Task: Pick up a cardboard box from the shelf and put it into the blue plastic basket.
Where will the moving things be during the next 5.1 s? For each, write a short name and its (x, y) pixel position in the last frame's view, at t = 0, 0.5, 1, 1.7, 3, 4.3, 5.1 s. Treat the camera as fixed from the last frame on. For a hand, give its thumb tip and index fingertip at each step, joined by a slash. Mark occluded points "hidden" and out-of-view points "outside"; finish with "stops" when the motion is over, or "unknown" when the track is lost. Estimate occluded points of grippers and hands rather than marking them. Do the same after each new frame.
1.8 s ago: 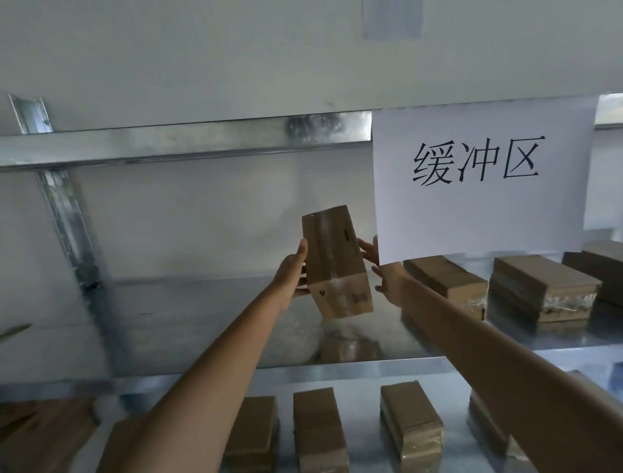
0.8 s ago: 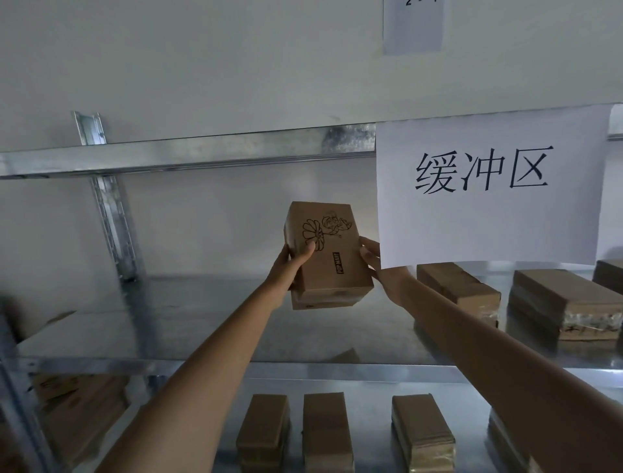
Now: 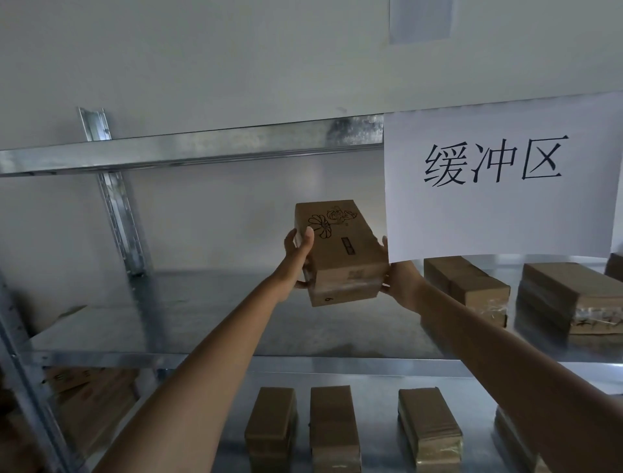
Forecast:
taped cardboard box with white label and flower print: (341, 252) (338, 252) (328, 243) (336, 249) (342, 250) (480, 321) outside
left hand: (311, 227)/(306, 228) (324, 238)/(318, 239) (300, 229)/(314, 243) (314, 235)/(297, 259) (319, 251)/(315, 252) (436, 303)/(440, 301) outside
right hand: (385, 247)/(367, 252) (371, 246)/(365, 249) (364, 243)/(355, 243) (351, 258)/(352, 246) (362, 261)/(361, 253) (519, 338)/(524, 313) outside

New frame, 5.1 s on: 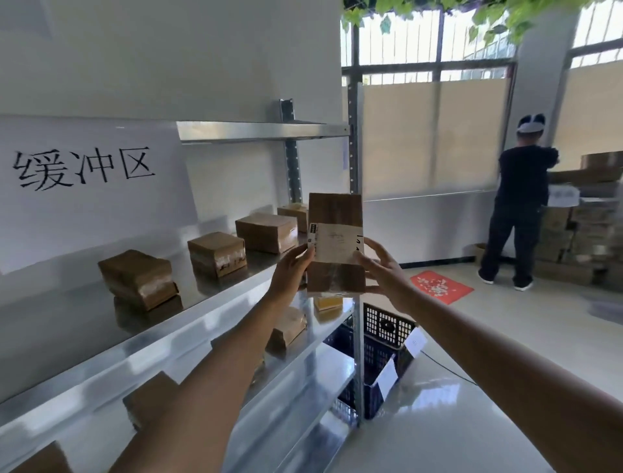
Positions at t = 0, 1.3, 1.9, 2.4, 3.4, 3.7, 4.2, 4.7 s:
taped cardboard box with white label and flower print: (336, 244) (432, 197) (425, 193) (407, 198) (378, 201) (384, 212) (380, 245) (365, 306)
left hand: (314, 244)/(317, 244) (418, 197)/(417, 197) (416, 194)/(412, 195) (401, 197)/(398, 199) (374, 200)/(369, 203) (382, 212)/(377, 216) (380, 245)/(375, 249) (365, 308)/(358, 309)
right hand: (356, 254)/(360, 239) (444, 203)/(448, 197) (435, 197)/(435, 193) (415, 200)/(413, 198) (386, 201)/(381, 199) (393, 211)/(386, 210) (389, 243)/(382, 243) (371, 304)/(367, 303)

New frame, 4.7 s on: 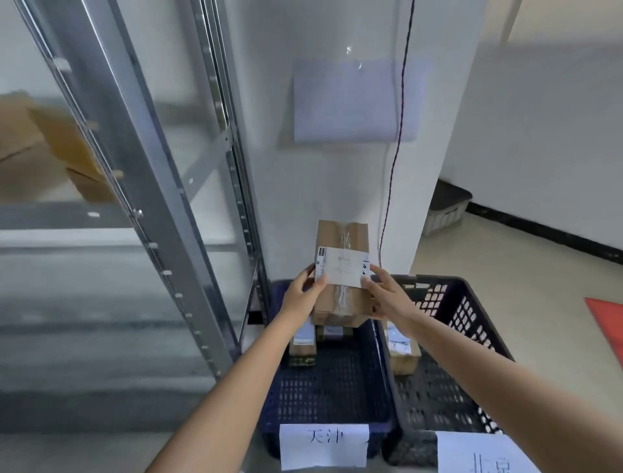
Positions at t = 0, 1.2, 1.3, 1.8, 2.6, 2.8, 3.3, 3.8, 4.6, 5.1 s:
taped cardboard box with white label and flower print: (343, 272) (335, 356) (335, 357) (336, 358) (335, 359) (335, 359) (335, 359) (335, 359) hidden hidden
left hand: (327, 273)/(321, 265) (325, 361)/(320, 356) (326, 361)/(320, 357) (326, 363)/(318, 358) (317, 329)/(305, 316) (319, 309)/(303, 287) (325, 245)/(302, 211) outside unknown
right hand: (362, 279)/(363, 268) (346, 358)/(348, 349) (347, 358)/(350, 351) (348, 360)/(351, 352) (332, 332)/(341, 318) (329, 312)/(336, 292) (342, 243)/(352, 211) outside unknown

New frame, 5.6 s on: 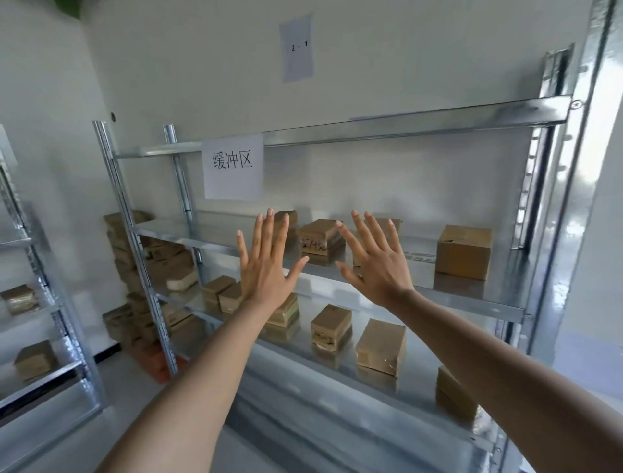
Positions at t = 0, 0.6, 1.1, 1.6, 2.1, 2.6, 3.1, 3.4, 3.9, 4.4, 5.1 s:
narrow cardboard box with label and black handwriting: (285, 224) (285, 224) (285, 224) (285, 224) (285, 224) (285, 224) (285, 224) (278, 229) (272, 227) (272, 222) (267, 224)
left hand: (304, 254)/(281, 217) (273, 232)/(260, 202) (271, 230)/(263, 206) (254, 232)/(249, 209) (229, 224)/(226, 203) (238, 222)/(237, 204) (259, 212)/(264, 215) (263, 216)/(268, 220) (256, 215)/(263, 208) (259, 205)/(263, 208) (257, 213)/(261, 212)
right hand: (338, 261)/(341, 223) (293, 227)/(297, 202) (284, 223)/(289, 202) (272, 222)/(277, 201) (252, 218)/(263, 202) (263, 213)/(280, 203) (282, 215)/(284, 222) (280, 219)/(280, 220) (267, 210)/(273, 210) (276, 207)/(275, 207) (269, 214)/(272, 209)

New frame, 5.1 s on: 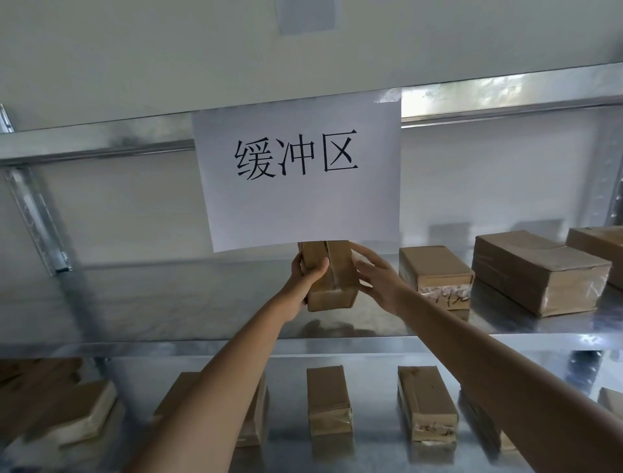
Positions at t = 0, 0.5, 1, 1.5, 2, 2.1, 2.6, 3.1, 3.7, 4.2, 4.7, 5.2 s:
narrow cardboard box with label and black handwriting: (328, 274) (326, 272) (325, 275) (340, 277) (357, 283) (362, 285) (392, 292) (506, 322) outside outside outside outside
left hand: (329, 259)/(312, 253) (321, 270)/(310, 253) (324, 260)/(313, 253) (322, 263)/(319, 253) (342, 268)/(334, 260) (347, 268)/(338, 262) (373, 278)/(368, 268) (492, 302)/(484, 291) outside outside outside outside
right hand: (352, 257)/(346, 246) (338, 264)/(348, 260) (347, 264)/(340, 256) (359, 268)/(353, 256) (381, 275)/(373, 265) (387, 277)/(378, 266) (420, 294)/(412, 282) (548, 331)/(539, 313) outside unknown

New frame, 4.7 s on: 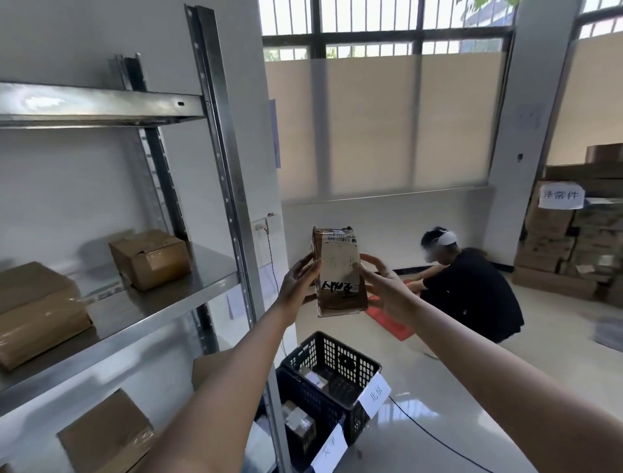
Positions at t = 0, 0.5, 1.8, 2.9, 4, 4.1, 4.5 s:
narrow cardboard box with label and black handwriting: (340, 271) (334, 244) (298, 249) (311, 259) (302, 393) (301, 403) (289, 419)
left hand: (326, 258)/(318, 253) (324, 231)/(317, 231) (289, 241)/(280, 243) (303, 254)/(292, 259) (295, 392)/(290, 393) (294, 402)/(288, 404) (280, 420)/(275, 424)
right hand: (356, 267)/(354, 258) (346, 240)/(346, 235) (306, 242)/(300, 239) (319, 251)/(310, 248) (307, 385)/(301, 382) (305, 395)/(300, 392) (294, 412)/(289, 409)

